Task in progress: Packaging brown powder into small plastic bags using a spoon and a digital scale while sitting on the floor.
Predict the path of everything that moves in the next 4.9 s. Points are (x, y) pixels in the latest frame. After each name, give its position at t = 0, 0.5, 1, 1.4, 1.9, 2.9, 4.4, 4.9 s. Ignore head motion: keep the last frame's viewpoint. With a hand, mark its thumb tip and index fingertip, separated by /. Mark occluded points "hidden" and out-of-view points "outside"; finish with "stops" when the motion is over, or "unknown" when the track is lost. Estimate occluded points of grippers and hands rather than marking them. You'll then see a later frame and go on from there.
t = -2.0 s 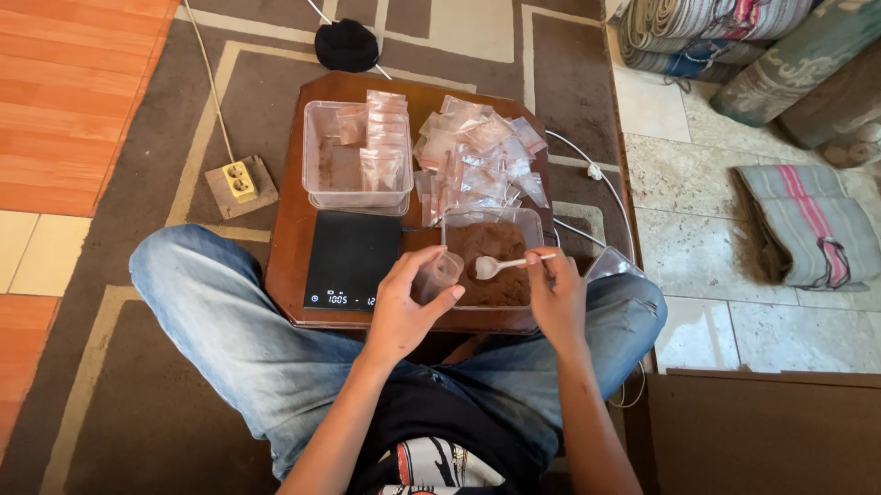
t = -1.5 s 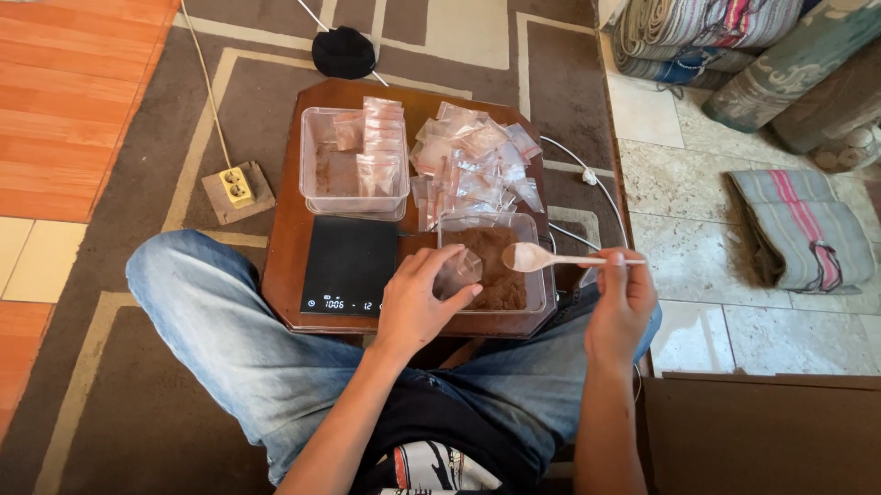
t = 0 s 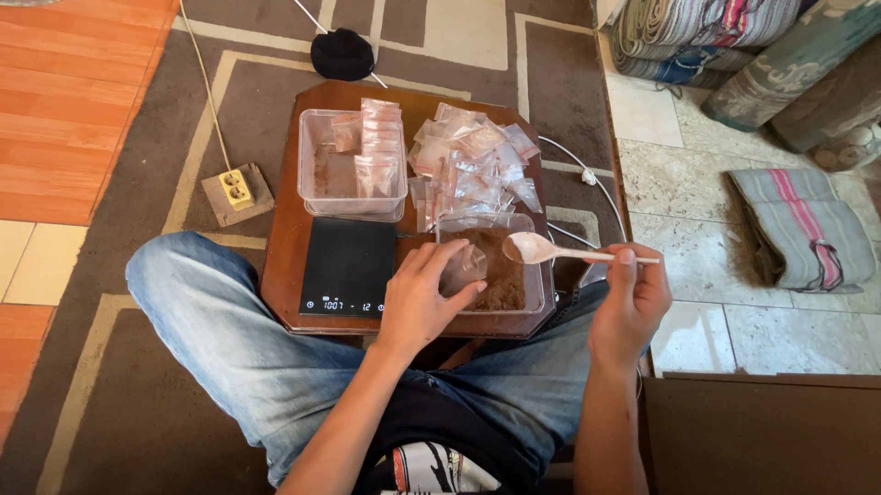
white plastic spoon: (571, 253) (540, 258) (524, 270) (554, 256) (520, 266) (509, 267) stops
small clear plastic bag: (464, 268) (440, 269) (443, 275) (457, 271) (427, 265) (454, 275) (452, 275) (435, 275)
left hand: (478, 288)/(466, 245) (465, 280)/(444, 239) (463, 289)/(445, 248) (471, 289)/(458, 248) (452, 276)/(435, 236) (471, 292)/(463, 248) (473, 292)/(464, 248) (456, 291)/(443, 247)
right hand: (628, 250)/(608, 251) (577, 254)/(567, 255) (562, 259)/(550, 262) (605, 256)/(587, 258) (550, 260)/(543, 263) (540, 260)/(534, 263) (534, 262)/(526, 264) (532, 258)/(525, 262)

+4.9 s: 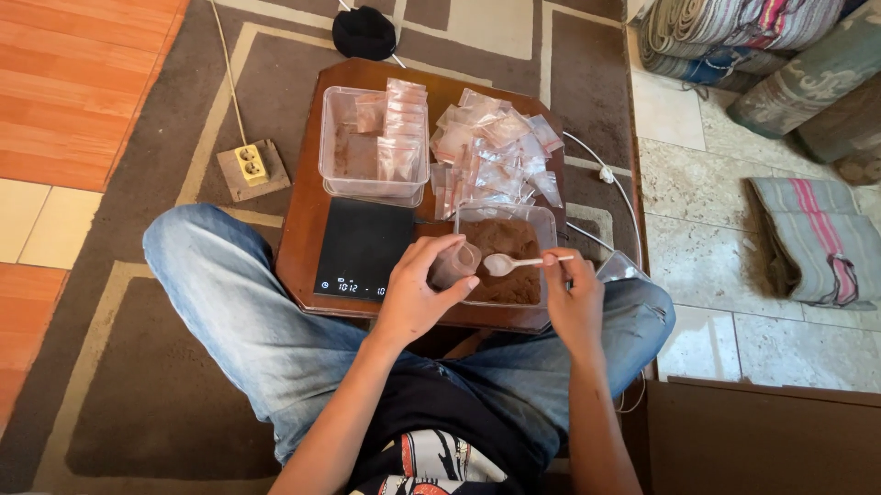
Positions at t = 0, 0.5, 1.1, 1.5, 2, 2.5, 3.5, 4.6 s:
white plastic spoon: (523, 263) (560, 264) (566, 261) (518, 266) (573, 257) (569, 260) (569, 257) (523, 266)
right hand: (554, 254)/(545, 257) (603, 257)/(589, 257) (618, 258)/(600, 257) (549, 256)/(534, 264) (624, 253)/(607, 256) (620, 264)/(603, 263) (621, 257)/(605, 258) (551, 259)/(541, 261)

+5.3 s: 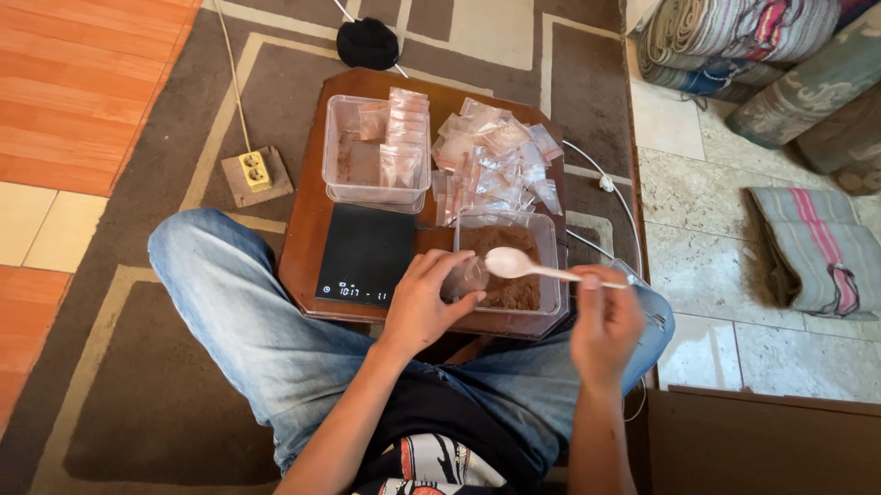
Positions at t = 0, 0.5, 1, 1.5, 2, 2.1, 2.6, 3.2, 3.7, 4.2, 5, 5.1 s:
white plastic spoon: (548, 272) (517, 275) (566, 267) (558, 265) (519, 276) (525, 276) (554, 272) (523, 272) (543, 276) (529, 276) (532, 276) (543, 273)
right hand: (590, 275)/(574, 272) (548, 269)/(535, 275) (611, 268)/(596, 265) (606, 268)/(590, 266) (550, 271)/(537, 274) (557, 272)/(545, 274) (600, 274)/(580, 273) (550, 274)/(542, 274) (579, 275)/(567, 274) (568, 278)/(556, 279) (565, 274)/(553, 273) (582, 273)/(570, 269)

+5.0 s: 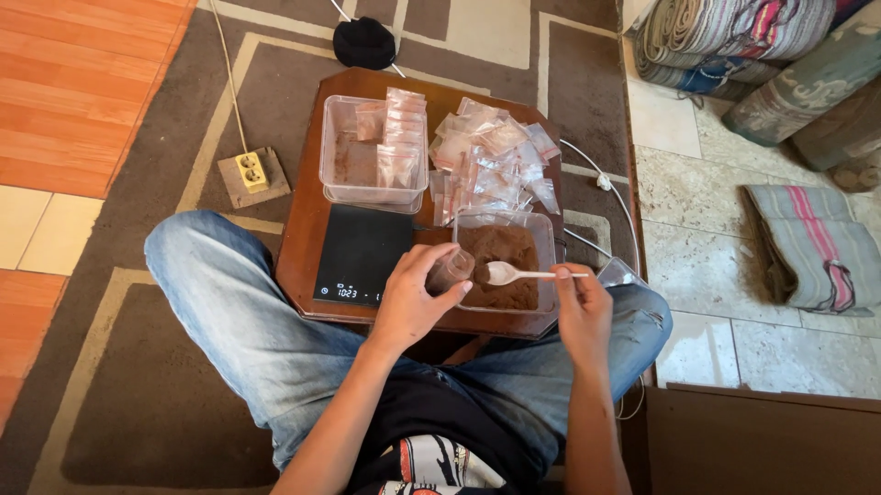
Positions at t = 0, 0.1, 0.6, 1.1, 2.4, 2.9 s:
white plastic spoon: (530, 275) (541, 272) (537, 274) (511, 275) (513, 277) (565, 265)
small clear plastic bag: (450, 271) (453, 271) (465, 274) (452, 270) (437, 255) (468, 266)
left hand: (467, 288)/(458, 246) (467, 290)/(460, 248) (477, 293)/(474, 251) (467, 288)/(460, 248) (459, 269)/(445, 229) (475, 286)/(473, 243)
right hand: (563, 273)/(551, 272) (580, 272)/(568, 268) (575, 281)/(563, 277) (539, 271)/(529, 273) (545, 270)/(531, 275) (612, 271)/(596, 268)

